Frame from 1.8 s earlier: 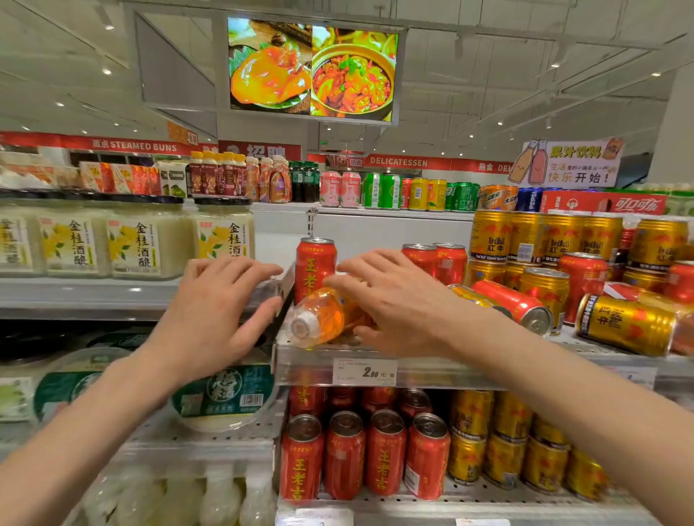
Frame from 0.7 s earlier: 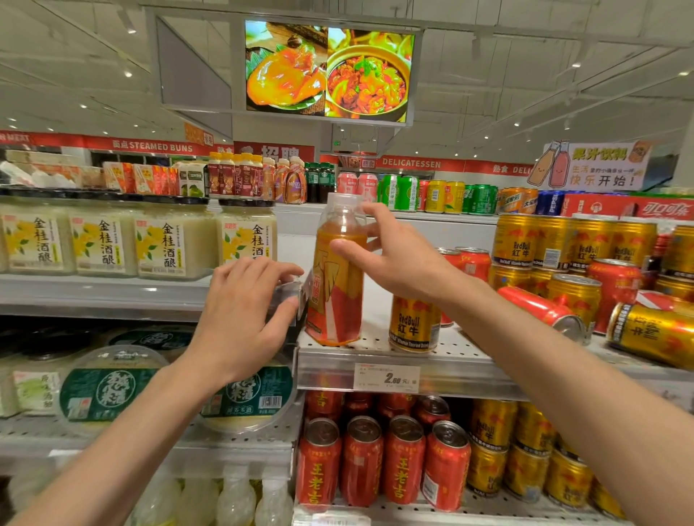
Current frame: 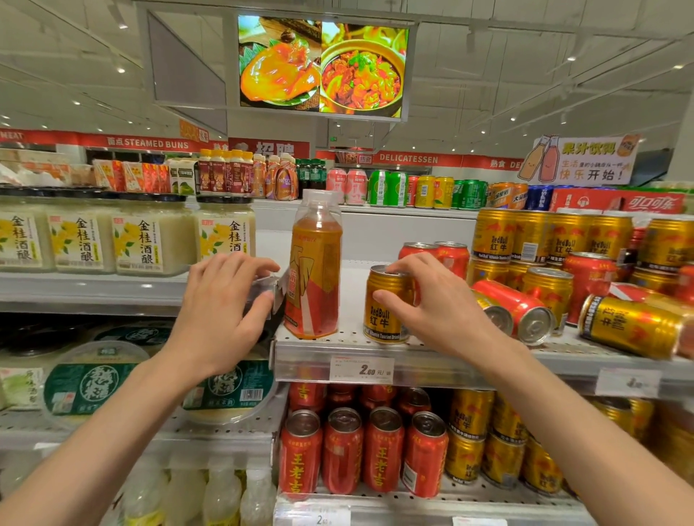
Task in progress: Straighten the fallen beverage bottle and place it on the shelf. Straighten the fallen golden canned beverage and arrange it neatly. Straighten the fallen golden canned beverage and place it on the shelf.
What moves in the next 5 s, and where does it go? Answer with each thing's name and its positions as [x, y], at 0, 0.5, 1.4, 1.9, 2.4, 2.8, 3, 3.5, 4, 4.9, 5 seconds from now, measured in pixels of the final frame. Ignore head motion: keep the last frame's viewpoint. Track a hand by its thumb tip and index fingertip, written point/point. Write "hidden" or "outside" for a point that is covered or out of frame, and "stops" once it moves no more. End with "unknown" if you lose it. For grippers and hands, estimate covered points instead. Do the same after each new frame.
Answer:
golden Red Bull can: [490, 312] [480, 312] [459, 306] stops
red herbal tea can: [513, 310] hidden hidden [522, 306] [518, 307] [501, 289] [488, 290] stops
left hand: [270, 291]/[275, 273] [394, 298]/[391, 261] [412, 294]/[405, 274] [435, 293]/[422, 262] [473, 294]/[465, 271] [476, 295]/[466, 274] [477, 296]/[465, 274] [472, 316]/[474, 276] [446, 440]/[443, 407] [649, 428]/[639, 397] [652, 410]/[644, 380]
right hand: [375, 290]/[387, 266] [470, 325]/[465, 276] [462, 277]/[456, 278] [505, 308]/[503, 270] [511, 326]/[510, 279] [502, 267]/[494, 247] [497, 270]/[492, 246] [510, 308]/[518, 257] [573, 461]/[572, 432] outside outside

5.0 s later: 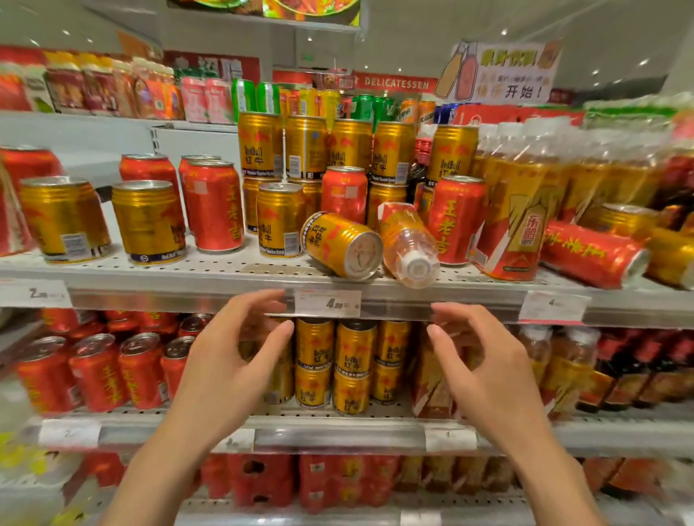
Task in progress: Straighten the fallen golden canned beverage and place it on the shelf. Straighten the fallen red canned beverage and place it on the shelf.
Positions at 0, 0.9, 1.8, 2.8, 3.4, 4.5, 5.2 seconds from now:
golden Red Bull can: [340, 245] [338, 237] [336, 228] stops
orange drink bottle: [408, 245] hidden [406, 247] [412, 194] [395, 193] stops
left hand: [288, 327]/[289, 297] [269, 223]/[291, 182] [281, 216]/[293, 174] [345, 223]/[352, 194] [345, 223]/[352, 194] [325, 368]/[319, 331] [550, 357]/[535, 323]
right hand: [433, 330]/[429, 309] [331, 256]/[337, 200] [366, 206]/[365, 174] [407, 143]/[438, 98] [377, 161]/[424, 86] [458, 392]/[462, 370] [656, 362]/[646, 343]

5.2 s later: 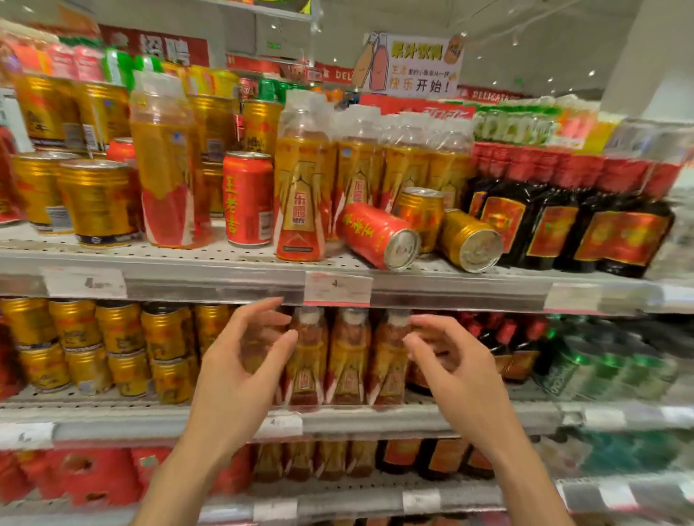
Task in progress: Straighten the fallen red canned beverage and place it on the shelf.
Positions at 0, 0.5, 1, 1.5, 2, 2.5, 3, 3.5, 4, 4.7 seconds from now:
red herbal tea can: [377, 235] [377, 235] [372, 234] [360, 211] [361, 213] [361, 213] [361, 213] [361, 213] [361, 213] [356, 210]
golden Red Bull can: [470, 241] [470, 241] [470, 241] [470, 241] [467, 238] [465, 235] [471, 231] [463, 228] [464, 227] [468, 223]
left hand: [293, 336]/[286, 302] [311, 231]/[296, 189] [331, 160]/[294, 78] [327, 163]/[292, 85] [325, 166]/[291, 92] [374, 210]/[381, 184] [365, 211]/[378, 192] [370, 209]/[380, 194] [323, 198]/[319, 158] [314, 220]/[297, 170]
right hand: [410, 340]/[406, 321] [435, 248]/[433, 225] [359, 262]/[376, 201] [355, 189]/[356, 157] [380, 195]/[389, 137] [449, 252]/[460, 205] [462, 217]/[473, 186] [458, 223]/[462, 195] [456, 223]/[466, 188] [341, 201]/[367, 160]

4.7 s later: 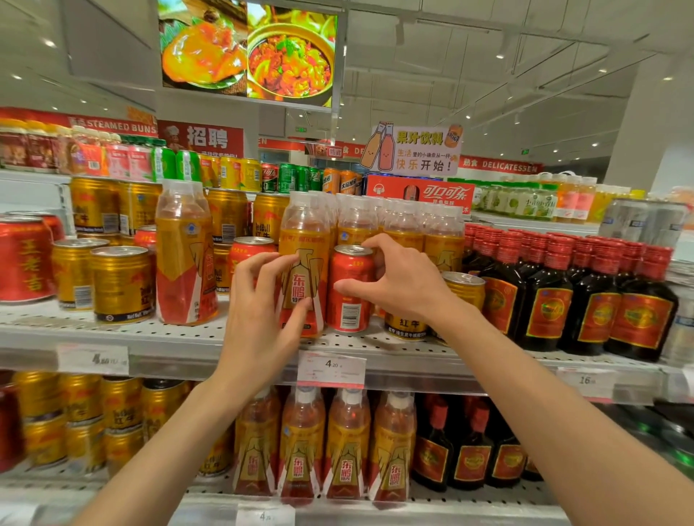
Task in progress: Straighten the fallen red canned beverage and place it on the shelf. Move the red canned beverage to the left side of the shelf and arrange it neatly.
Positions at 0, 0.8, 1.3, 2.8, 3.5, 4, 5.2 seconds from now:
red herbal tea can: [351, 289] [366, 369] [275, 483] outside outside outside outside
left hand: [307, 302]/[292, 257] [271, 388]/[264, 348] [105, 469]/[112, 432] outside outside outside outside
right hand: [332, 284]/[360, 244] [353, 371]/[374, 314] [232, 479]/[275, 429] outside outside outside outside

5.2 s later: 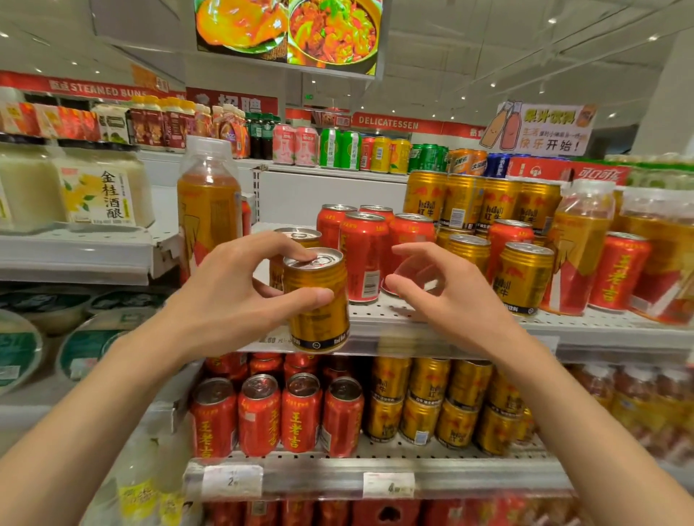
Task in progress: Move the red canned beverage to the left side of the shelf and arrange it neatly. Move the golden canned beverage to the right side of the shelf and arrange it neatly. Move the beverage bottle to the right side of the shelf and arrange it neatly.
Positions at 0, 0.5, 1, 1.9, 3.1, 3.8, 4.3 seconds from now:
golden Red Bull can: [317, 300] [482, 323] [616, 291] [636, 297] [550, 267] stops
orange drink bottle: [577, 248] [577, 248] [577, 248] [592, 253] [565, 294] [614, 322] [667, 399]
left hand: [327, 292]/[320, 257] [512, 312]/[487, 281] [565, 256]/[552, 239] [646, 215]/[589, 187] [622, 246]/[565, 218] [654, 275]/[621, 252] [569, 393]/[559, 371]
right hand: [386, 278]/[390, 245] [496, 359]/[497, 263] [623, 321]/[641, 250] [646, 316]/[655, 258] [569, 277]/[585, 227] [622, 354]/[615, 290] [689, 429]/[669, 373]

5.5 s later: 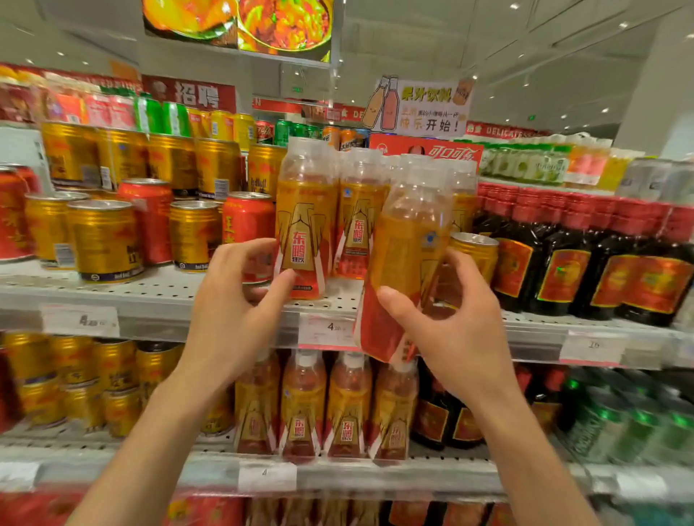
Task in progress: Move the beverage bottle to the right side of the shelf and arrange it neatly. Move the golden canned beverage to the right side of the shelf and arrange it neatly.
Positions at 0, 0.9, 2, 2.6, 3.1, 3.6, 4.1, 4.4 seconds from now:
orange drink bottle: [403, 264] [360, 228] stops
golden Red Bull can: [426, 261] [426, 261] [424, 278] [316, 404] [165, 392] [131, 254] [140, 246] [124, 244]
left hand: [290, 271]/[279, 241] [297, 267]/[275, 218] [290, 266]/[277, 225] [169, 383]/[167, 351] [27, 352]/[36, 320] [54, 300]/[64, 281] stops
right hand: [382, 290]/[427, 239] [347, 254]/[392, 211] [400, 283]/[440, 251] [282, 407]/[323, 364] [120, 389]/[179, 350] [91, 241]/[137, 214] [120, 242]/[153, 202] [120, 257]/[144, 191]

